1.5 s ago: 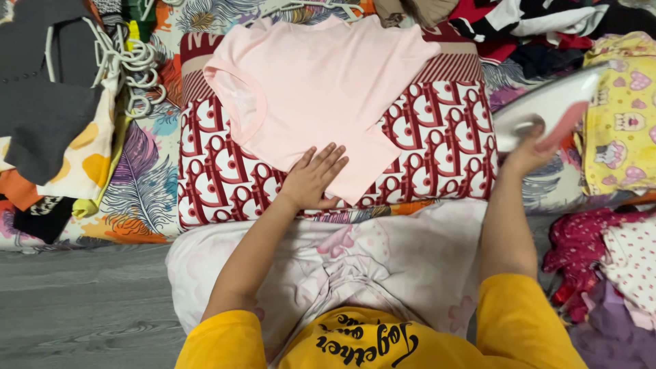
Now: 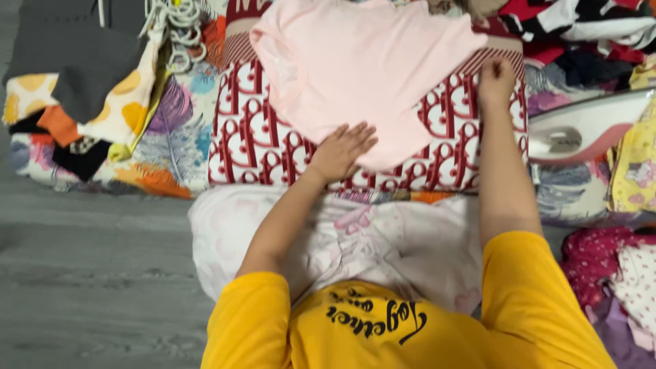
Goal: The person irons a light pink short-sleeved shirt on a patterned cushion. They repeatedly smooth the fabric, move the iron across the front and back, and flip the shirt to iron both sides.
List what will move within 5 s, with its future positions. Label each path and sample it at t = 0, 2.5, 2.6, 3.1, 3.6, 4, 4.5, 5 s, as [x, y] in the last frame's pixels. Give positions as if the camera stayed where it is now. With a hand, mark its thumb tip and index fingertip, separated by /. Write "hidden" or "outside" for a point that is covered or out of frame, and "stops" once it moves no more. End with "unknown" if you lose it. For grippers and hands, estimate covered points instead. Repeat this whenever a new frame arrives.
light pink short-sleeved shirt: [359, 72] [332, 15] [396, 89] [401, 73] [433, 26] [394, 116] [387, 140] [388, 141]
left hand: [358, 167]/[375, 140] [271, 37]/[263, 4] [312, 128]/[306, 89] [324, 54]/[320, 57] [325, 72]/[303, 45] [312, 193]/[298, 192] [307, 207]/[296, 228] [310, 135]/[296, 134]

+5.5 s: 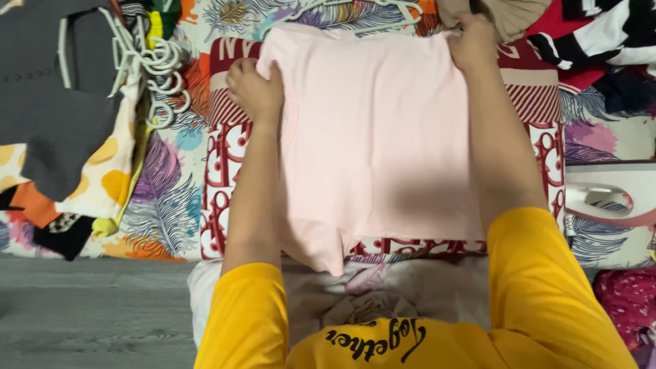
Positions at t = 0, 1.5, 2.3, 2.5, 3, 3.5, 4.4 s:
light pink short-sleeved shirt: [374, 138] [374, 156] [368, 150] stops
white and pink iron: [613, 195] [613, 195] [609, 164] [593, 150] [346, 242] [384, 234] [368, 262]
left hand: [275, 65]/[255, 63] [275, 186]/[256, 170] [367, 204]/[356, 175] [289, 191]/[260, 176] [265, 190]/[248, 178] [271, 187]/[253, 179] [273, 188]/[256, 179]
right hand: [453, 38]/[457, 23] [487, 179]/[504, 164] [604, 163]/[645, 156] [597, 156]/[639, 139] [360, 187]/[379, 164] [419, 193]/[433, 172] [412, 227]/[431, 204]

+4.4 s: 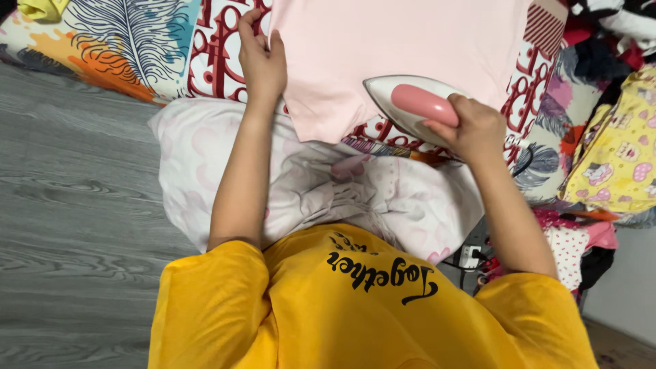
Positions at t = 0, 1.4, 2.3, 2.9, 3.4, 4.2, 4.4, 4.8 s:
light pink short-sleeved shirt: [390, 46] [390, 46] [390, 46] [390, 46] [390, 46] [385, 29] [391, 24] [394, 22]
white and pink iron: [422, 111] [443, 77] [502, 62] [533, 52] [532, 60] [413, 5] outside outside
left hand: [274, 34]/[257, 12] [389, 54]/[379, 17] [511, 76]/[523, 8] [539, 72]/[555, 14] [498, 52]/[500, 18] outside outside outside
right hand: [420, 120]/[448, 101] [448, 64]/[464, 36] [499, 64]/[498, 73] [515, 71]/[517, 67] [511, 82]/[537, 59] [414, 10]/outside outside outside

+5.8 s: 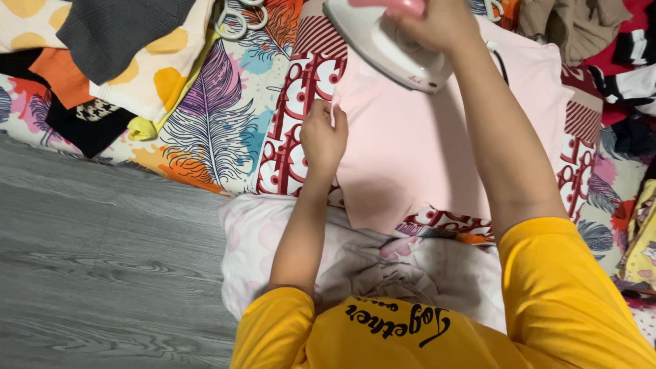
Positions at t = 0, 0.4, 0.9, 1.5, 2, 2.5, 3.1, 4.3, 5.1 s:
light pink short-sleeved shirt: [436, 123] [434, 134] [450, 115] [439, 144] [412, 131] [434, 135] [439, 136] [443, 132] [443, 132]
white and pink iron: [390, 36] [451, 106] [398, 136] [523, 189] [509, 199] [500, 208] [621, 225] [448, 127] [518, 124]
left hand: [337, 106]/[331, 113] [334, 101]/[330, 109] [330, 104]/[326, 112] [377, 134]/[348, 105] [389, 176]/[390, 162] [398, 183]/[396, 178] [435, 225]/[443, 208] [390, 100]/[374, 88] [384, 93]/[374, 97]
right hand: [391, 20]/[406, 1] [462, 101]/[476, 91] [406, 139]/[419, 100] [536, 176]/[557, 155] [509, 198]/[524, 169] [502, 211]/[513, 178] [644, 230]/outside [455, 113]/[469, 82] [536, 105]/[559, 81]

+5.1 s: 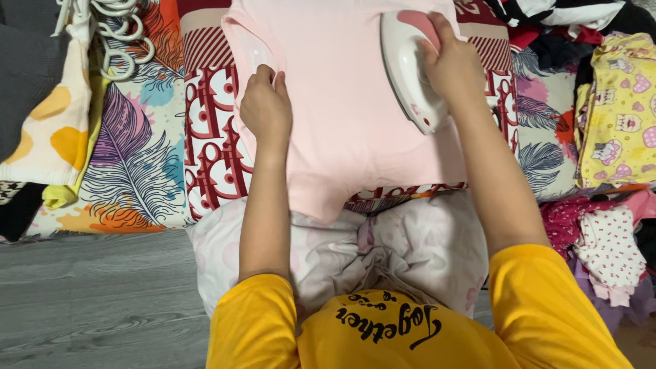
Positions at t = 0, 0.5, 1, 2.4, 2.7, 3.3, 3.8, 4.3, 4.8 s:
light pink short-sleeved shirt: [348, 97] [348, 97] [348, 97] [352, 111] [361, 102] [359, 115] [353, 120] [361, 112] [364, 102]
white and pink iron: [415, 67] [443, 65] [460, 57] [386, 103] [367, 132] [395, 179] [403, 127] [396, 189] [353, 147]
left hand: [279, 73]/[272, 79] [280, 74]/[272, 80] [279, 76]/[271, 82] [263, 88]/[243, 93] [259, 86]/[240, 91] [258, 87]/[239, 93] [256, 94]/[242, 89] [255, 93]/[243, 89] [257, 99]/[247, 88]
right hand: [423, 44]/[436, 15] [453, 38]/[467, 9] [474, 35]/[490, 5] [396, 98]/[412, 79] [376, 142]/[397, 123] [404, 200]/[410, 182] [412, 138]/[433, 121] [409, 208]/[409, 197] [360, 165]/[376, 144]

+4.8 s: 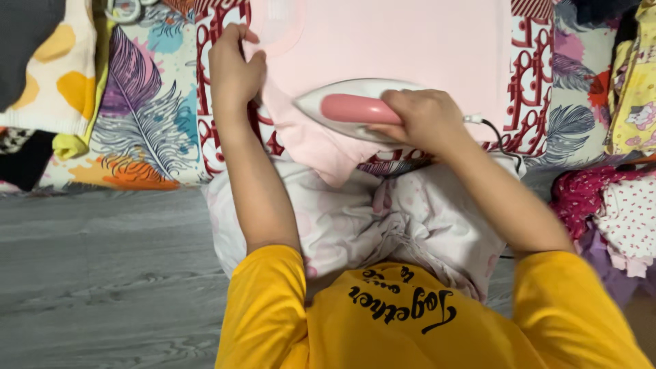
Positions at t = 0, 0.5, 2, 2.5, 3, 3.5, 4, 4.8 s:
light pink short-sleeved shirt: [379, 56] [392, 56] [394, 68] stops
white and pink iron: [364, 109] [364, 115] [497, 72] [498, 37] [522, 86] [479, 127] [468, 131] [437, 143]
left hand: [261, 51]/[250, 38] [255, 52]/[248, 42] [342, 50]/[339, 28] [382, 65]/[355, 24] [374, 59]/[363, 30] [369, 54]/[364, 29] [368, 52]/[366, 29] [365, 51]/[363, 25]
right hand: [371, 128]/[390, 106] [363, 137]/[383, 115] [509, 53]/[534, 17] [533, 5]/outside [532, 94]/[560, 65] [471, 155]/[496, 130] [464, 159]/[482, 137] [453, 154]/[455, 147]

